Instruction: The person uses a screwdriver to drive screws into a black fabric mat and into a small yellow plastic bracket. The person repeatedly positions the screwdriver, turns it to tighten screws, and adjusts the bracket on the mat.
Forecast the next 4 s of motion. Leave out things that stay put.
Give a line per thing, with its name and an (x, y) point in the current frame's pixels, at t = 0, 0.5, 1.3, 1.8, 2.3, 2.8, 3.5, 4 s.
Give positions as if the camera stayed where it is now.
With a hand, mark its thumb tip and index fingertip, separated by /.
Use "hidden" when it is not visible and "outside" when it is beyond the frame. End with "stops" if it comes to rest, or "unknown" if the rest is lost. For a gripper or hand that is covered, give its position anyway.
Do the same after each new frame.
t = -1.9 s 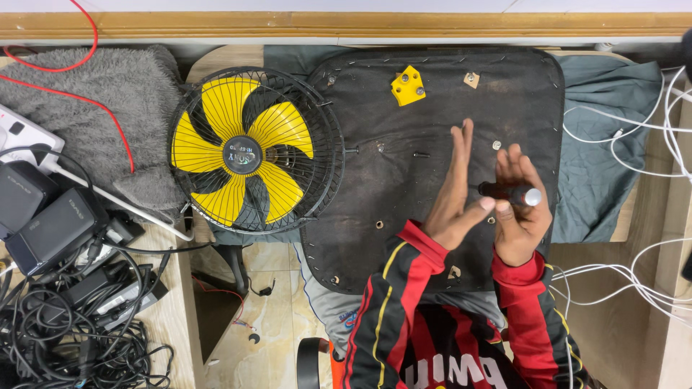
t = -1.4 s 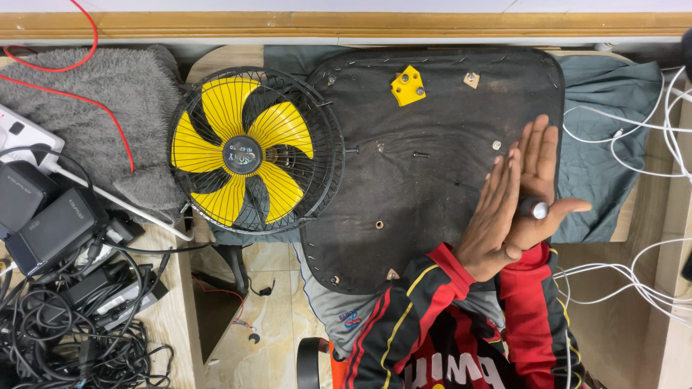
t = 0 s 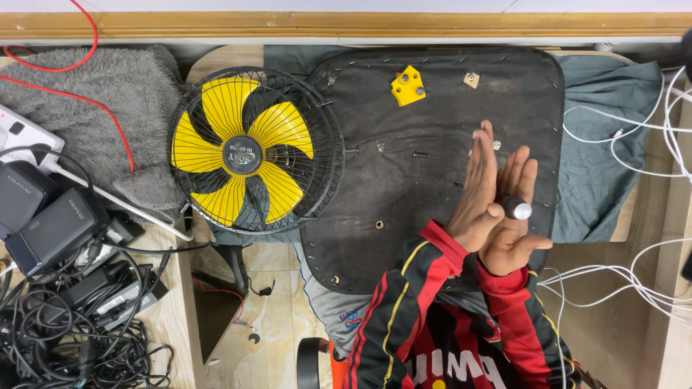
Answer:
red and black screwdriver: (512, 207) (513, 207) (517, 200) (508, 206) (515, 199) (515, 191) (517, 197) (522, 194)
left hand: (495, 213)/(477, 132) (494, 213)/(479, 135) (495, 211)/(480, 134) (500, 201)/(476, 124) (494, 201)/(469, 130) (501, 219)/(477, 140) (497, 210)/(471, 136) (512, 229)/(486, 148)
right hand: (556, 244)/(530, 162) (554, 235)/(532, 159) (561, 228)/(532, 150) (549, 245)/(519, 168) (558, 229)/(523, 152) (567, 208)/(541, 131) (558, 215)/(525, 144) (566, 195)/(530, 121)

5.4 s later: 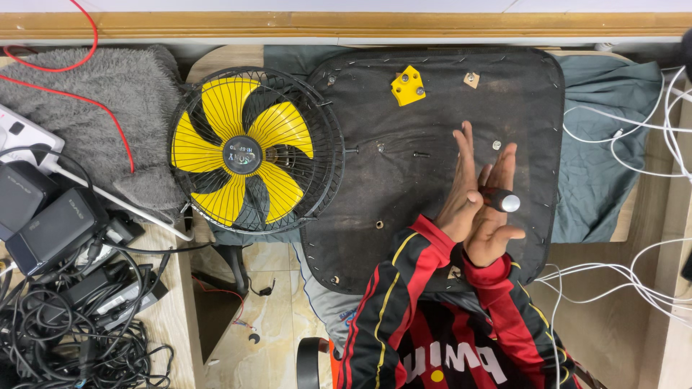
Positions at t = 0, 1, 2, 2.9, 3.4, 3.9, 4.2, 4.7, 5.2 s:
red and black screwdriver: (495, 198) (509, 202) (505, 186) (546, 177) (540, 183) (535, 179) (540, 178) (564, 183) (562, 165)
long black screw: (421, 155) (421, 155) (421, 155) (421, 155) (421, 155) (449, 175) (467, 188) (459, 185) hidden
left hand: (473, 197)/(455, 134) (471, 190)/(461, 151) (454, 191)/(452, 167) (436, 210)/(418, 177) (466, 217)/(459, 170) (434, 166)/(432, 158) (466, 191)/(458, 186) (453, 195)/(460, 184) (454, 184)/(458, 181)
right hand: (530, 235)/(514, 155) (470, 188)/(469, 181) (465, 184)/(468, 182) (524, 181)/(528, 177) (493, 186)/(497, 182) (488, 183)/(492, 179) (496, 183)/(500, 180) (519, 168)/(524, 168) (518, 151)/(524, 153)

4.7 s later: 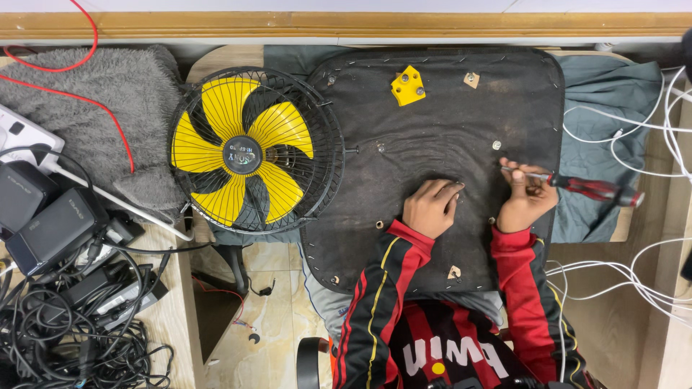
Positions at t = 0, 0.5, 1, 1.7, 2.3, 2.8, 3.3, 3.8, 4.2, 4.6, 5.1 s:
red and black screwdriver: (564, 183) (562, 164) (535, 195) (517, 220) (498, 190) (525, 190) (561, 152) (507, 190) (486, 206) (477, 189) (484, 196)
long black screw: (460, 185) hidden hidden hidden (462, 186) (465, 182) (459, 186) (450, 184) (443, 182) (436, 181) (436, 181)
left hand: (454, 195)/(461, 184) (455, 184)/(458, 181) (450, 191)/(463, 178) (451, 196)/(464, 185) (456, 191)/(461, 176) (450, 190)/(459, 175) (455, 194)/(458, 188) (433, 178)/(433, 172) stops
right hand: (520, 168)/(525, 168) (519, 151)/(524, 152) (493, 184)/(496, 184) (480, 200)/(480, 202) (473, 197)/(471, 195) (481, 181)/(481, 181) (517, 140)/(521, 140) (464, 184)/(466, 183) (449, 195)/(453, 193) (439, 188)/(444, 185) (442, 187)/(445, 185)

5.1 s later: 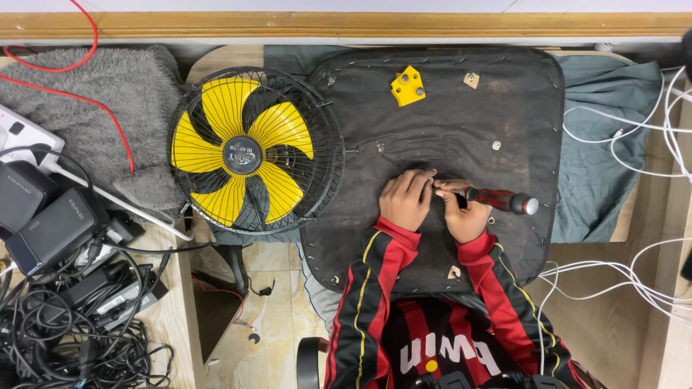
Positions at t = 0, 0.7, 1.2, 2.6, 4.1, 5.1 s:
red and black screwdriver: (483, 196) (528, 135) (537, 129) (506, 31) (540, 142) (541, 151)
long black screw: (435, 180) (471, 172) hidden hidden (450, 140) (450, 140)
left hand: (429, 180)/(432, 171) (440, 178)/(443, 149) (471, 138)/(464, 87) (473, 136)/(467, 85) (429, 99)/(399, 67) (416, 102)/(399, 67)
right hand: (441, 187)/(444, 184) (482, 158)/(487, 155) (484, 144)/(491, 141) (482, 57)/(482, 50) (494, 151)/(491, 149) (497, 164)/(495, 161)

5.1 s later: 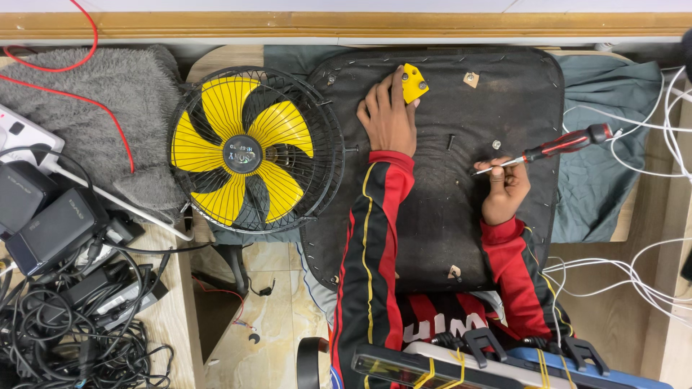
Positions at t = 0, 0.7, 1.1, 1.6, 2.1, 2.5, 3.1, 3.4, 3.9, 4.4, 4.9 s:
red and black screwdriver: (541, 152) (468, 29) (445, 39) (442, 33) (438, 26) (439, 32) (445, 32) (446, 37) (436, 46) (451, 36) (453, 35)
left hand: (415, 103)/(399, 68) (409, 91)/(401, 68) (407, 85)/(400, 67) stops
right hand: (496, 165)/(495, 162) (426, 62)/(434, 51) (419, 67)/(415, 63) (414, 66)/(408, 54) (410, 59)/(425, 23) (422, 45)/(435, 20) (432, 43)/(442, 19) (429, 50)/(435, 28) (417, 65)/(424, 40) (436, 49)/(446, 23) (431, 48)/(449, 26)

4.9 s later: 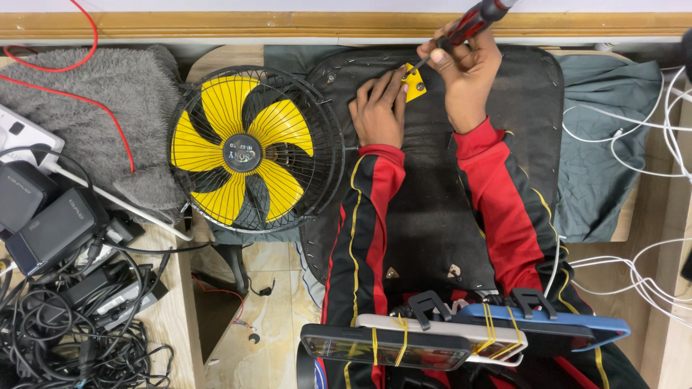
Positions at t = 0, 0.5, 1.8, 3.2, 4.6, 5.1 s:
red and black screwdriver: (453, 37) (446, 51) (438, 31) (442, 38) (423, 29) (432, 31)
left hand: (405, 87)/(402, 67) (402, 88)/(402, 68) (418, 101)/(401, 68) stops
right hand: (431, 49)/(449, 28) (418, 61)/(444, 42) (441, 30)/outside (459, 29)/(440, 12) (411, 59)/(410, 45) (412, 62)/(414, 51)

